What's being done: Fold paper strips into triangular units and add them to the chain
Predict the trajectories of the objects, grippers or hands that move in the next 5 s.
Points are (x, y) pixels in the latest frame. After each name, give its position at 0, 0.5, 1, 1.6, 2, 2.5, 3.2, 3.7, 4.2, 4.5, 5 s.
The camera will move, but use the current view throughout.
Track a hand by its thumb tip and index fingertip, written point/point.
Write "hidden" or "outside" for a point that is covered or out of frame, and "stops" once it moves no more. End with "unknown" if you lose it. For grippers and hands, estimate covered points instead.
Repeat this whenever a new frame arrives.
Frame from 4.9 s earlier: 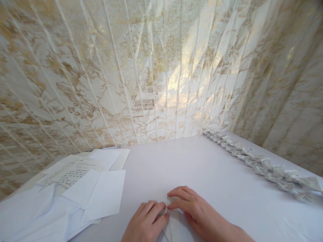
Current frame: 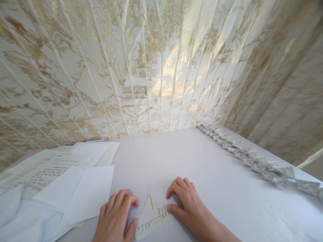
small printed paper sheet: (152, 216) (159, 216) (157, 208) (158, 202) (158, 201) (157, 198) (155, 196) (158, 199) (160, 198) (160, 198) (158, 200)
right hand: (173, 206)/(169, 201) (167, 215)/(163, 203) (168, 208)/(168, 214) (171, 211)/(167, 212) (169, 200)/(173, 205) (168, 194)/(170, 199) (163, 201)/(161, 194) (180, 199)/(167, 194) (178, 207)/(160, 203) (173, 208)/(160, 202) (170, 203)/(160, 204)

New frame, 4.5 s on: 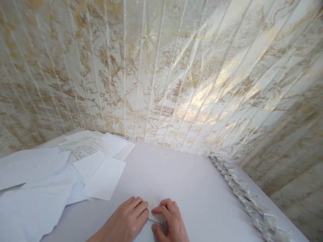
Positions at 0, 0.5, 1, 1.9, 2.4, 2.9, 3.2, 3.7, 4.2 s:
left hand: (144, 212)/(149, 217) (145, 217)/(144, 222) (145, 216)/(145, 222) stops
right hand: (161, 227)/(152, 214) (161, 221)/(152, 217) (161, 223)/(151, 218) (159, 222)/(152, 219) (160, 222)/(153, 220) (158, 220)/(153, 218) (159, 220)/(153, 218) (159, 216)/(154, 218) (156, 215)/(153, 219)

